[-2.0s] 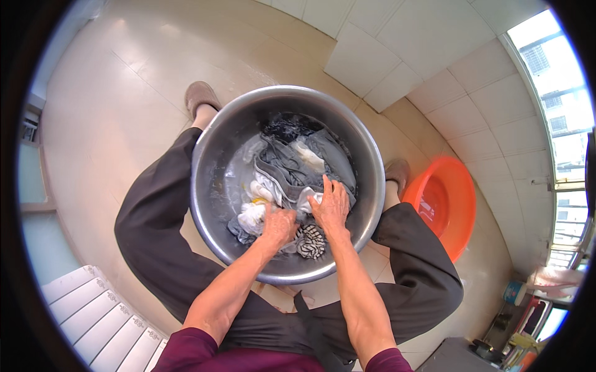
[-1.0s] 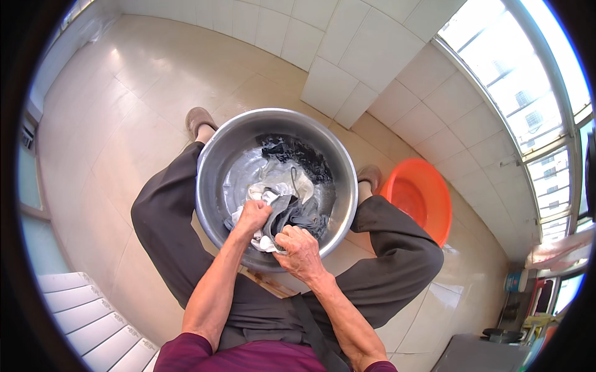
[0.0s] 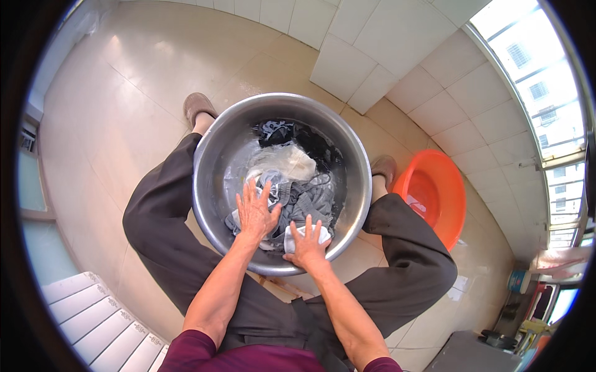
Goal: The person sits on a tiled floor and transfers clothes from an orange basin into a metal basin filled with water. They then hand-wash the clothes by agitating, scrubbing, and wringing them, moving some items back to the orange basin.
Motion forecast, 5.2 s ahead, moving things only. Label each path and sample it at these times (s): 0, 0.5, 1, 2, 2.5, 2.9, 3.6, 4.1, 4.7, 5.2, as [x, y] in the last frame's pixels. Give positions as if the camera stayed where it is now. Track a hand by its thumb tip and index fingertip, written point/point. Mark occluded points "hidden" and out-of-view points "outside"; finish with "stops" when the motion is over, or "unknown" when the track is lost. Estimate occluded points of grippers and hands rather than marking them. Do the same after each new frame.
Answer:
grey shorts with white lining: [303, 203] [312, 185] [305, 185] [307, 200] [300, 209] [305, 201] [311, 204] [308, 219] [286, 226] [265, 217]
cream cloth: [291, 164] [291, 164] [291, 164] [291, 164] [291, 164] [295, 169] [298, 188] [298, 188] [302, 187] [306, 203]
left hand: [278, 208]/[267, 184] [288, 183]/[281, 166] [285, 191]/[281, 174] [273, 211]/[259, 192] [269, 194]/[260, 190] [285, 185]/[278, 179] [287, 227]/[281, 207] [287, 191]/[280, 191] [289, 187]/[282, 188] [290, 193]/[287, 191]
right hand: [287, 257]/[294, 223] [287, 228]/[292, 195] [299, 220]/[298, 204] [282, 253]/[292, 229] [267, 236]/[278, 227] [280, 221]/[284, 217] [301, 249]/[309, 208] [276, 233]/[296, 205] [305, 178]/[318, 168] [300, 218]/[307, 209]

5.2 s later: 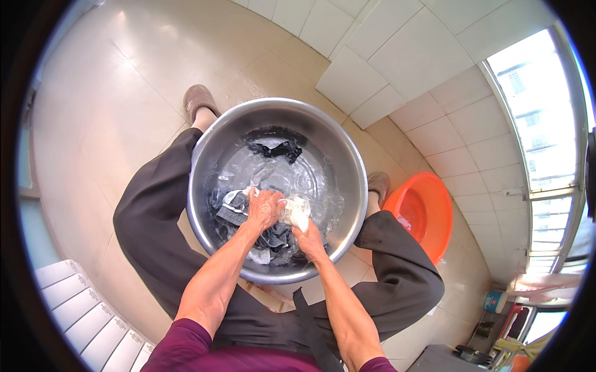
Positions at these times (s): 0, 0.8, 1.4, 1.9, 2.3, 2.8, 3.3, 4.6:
grey shorts with white lining: [256, 223] [270, 228] [266, 223] [271, 215] [289, 206] [270, 236] [259, 239] [269, 254]
cream cloth: [297, 212] [290, 204] [299, 191] stops
black-and-white striped garment: [302, 241] [302, 241] [302, 241] [302, 241] [302, 241] [302, 241] [302, 241] [281, 218]
left hand: [284, 202]/[280, 199] [252, 203]/[247, 193] [262, 198]/[253, 190] [258, 195]/[248, 191] [275, 182]/[268, 179] [254, 220]/[255, 218] [275, 223]/[264, 202] [275, 239]/[265, 235]
right hand: [292, 227]/[298, 219] [307, 234]/[318, 214] [286, 237]/[285, 227] [292, 232]/[293, 225] [304, 232]/[310, 223] [293, 258]/[299, 243] [274, 254]/[283, 235] [287, 261]/[289, 238]

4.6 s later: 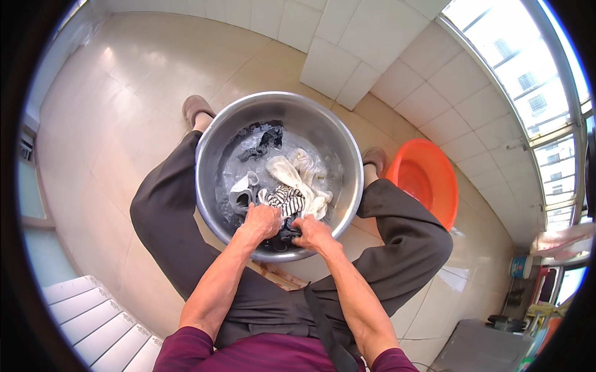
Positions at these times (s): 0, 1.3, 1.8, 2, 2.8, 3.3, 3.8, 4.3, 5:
grey shorts with white lining: [279, 237] [280, 227] [280, 232] [264, 196] [274, 233] [268, 228] [266, 193] [266, 187] [272, 182]
white garment with yellow trim: [317, 205] [302, 186] [315, 195] [305, 204] [307, 196] [298, 214] [296, 219] [301, 218] [293, 224]
cream cloth: [293, 174] [293, 174] [293, 174] [293, 174] [293, 174] [293, 174] [293, 174] [293, 174] [311, 161]
black-and-white striped garment: [286, 200] [291, 182] [290, 203] [278, 214] [274, 178] [275, 186] [299, 201] [280, 167] [280, 167]
left hand: [282, 221]/[273, 219] [287, 186]/[280, 185] [290, 191]/[286, 185] [280, 213]/[273, 206] [279, 181]/[270, 180] [282, 174]/[275, 171] [292, 214]/[283, 219] [274, 203]/[257, 183] [272, 179]/[266, 176]
right hand: [297, 242]/[297, 220] [294, 215]/[303, 213] [298, 224]/[306, 216] [288, 238]/[298, 219] [283, 221]/[289, 212] [303, 204]/[302, 205] [297, 231]/[306, 209] [272, 238]/[272, 214] [299, 191]/[312, 173]

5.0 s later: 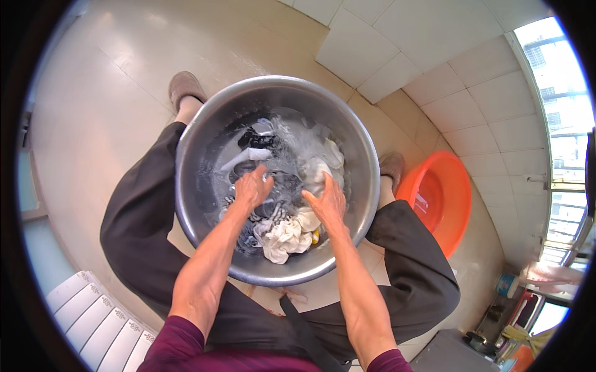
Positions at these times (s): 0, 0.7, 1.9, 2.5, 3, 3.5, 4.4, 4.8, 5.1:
grey shorts with white lining: [270, 181] [270, 219] [268, 200] [280, 221] [271, 207] [252, 193] [272, 235] [252, 232] [231, 241]
white garment with yellow trim: [291, 235] [295, 237] [296, 220] [304, 214] [305, 229] [303, 229] [305, 223] [293, 232] [292, 227]
left hand: [270, 180]/[264, 174] [280, 231]/[272, 226] [261, 173]/[252, 173] [278, 209]/[266, 197] [280, 210]/[267, 183] [284, 172]/[271, 172] [279, 212]/[273, 202] [246, 214]/[235, 208] [258, 215]/[255, 209]
right hand: [301, 198]/[319, 177] [295, 255]/[298, 241] [306, 212]/[299, 207] [305, 228]/[309, 222] [278, 255]/[287, 225] [280, 230]/[280, 225] [304, 229]/[307, 227] [306, 223]/[311, 216] [305, 227]/[317, 213]

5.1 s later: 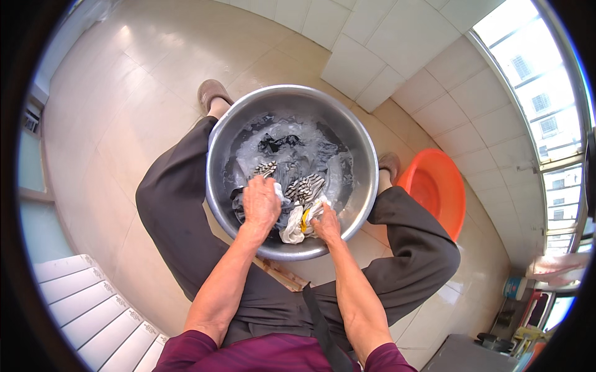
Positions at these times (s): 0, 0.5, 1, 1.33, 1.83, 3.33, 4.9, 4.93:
grey shorts with white lining: [256, 205] [251, 185] [267, 159] stops
white garment with yellow trim: [304, 219] [305, 212] [313, 202] [303, 214] [302, 214] [316, 186] [302, 194] [300, 195]
left hand: [277, 195]/[274, 189] [275, 204]/[272, 199] [306, 221]/[308, 204] [287, 222]/[282, 217] [286, 219]/[283, 219] [287, 173]/[280, 177] [268, 168]/[290, 162] [270, 169]/[290, 164]
right hand: [315, 218]/[326, 206] [335, 197]/[332, 203] [335, 188]/[332, 194] [330, 207]/[336, 205] [329, 204]/[333, 199] [352, 186]/[347, 181] [335, 194]/[317, 190] [334, 194]/[314, 191]

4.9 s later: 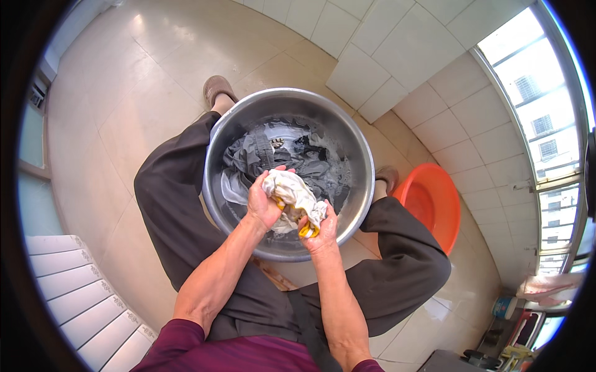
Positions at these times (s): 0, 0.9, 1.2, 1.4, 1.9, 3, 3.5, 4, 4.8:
white garment with yellow trim: [294, 197] [306, 211] [305, 209] [311, 219] [308, 215] [310, 210] [297, 199] [306, 210] [294, 210]
left hand: [267, 169]/[288, 165] [304, 203]/[300, 206] [295, 217]/[289, 225] [309, 218]/[300, 226] [300, 233]/[296, 228] [284, 184]/[290, 195] [270, 177]/[287, 177] [313, 228]/[302, 199] [297, 216]/[291, 203]
right hand: [328, 199]/[308, 195] [321, 198]/[313, 204] [335, 205]/[339, 202] [313, 212]/[314, 215] [314, 228]/[318, 224] [329, 202]/[330, 202] [326, 203]/[309, 194] [327, 183]/[298, 190] [299, 199]/[286, 199]

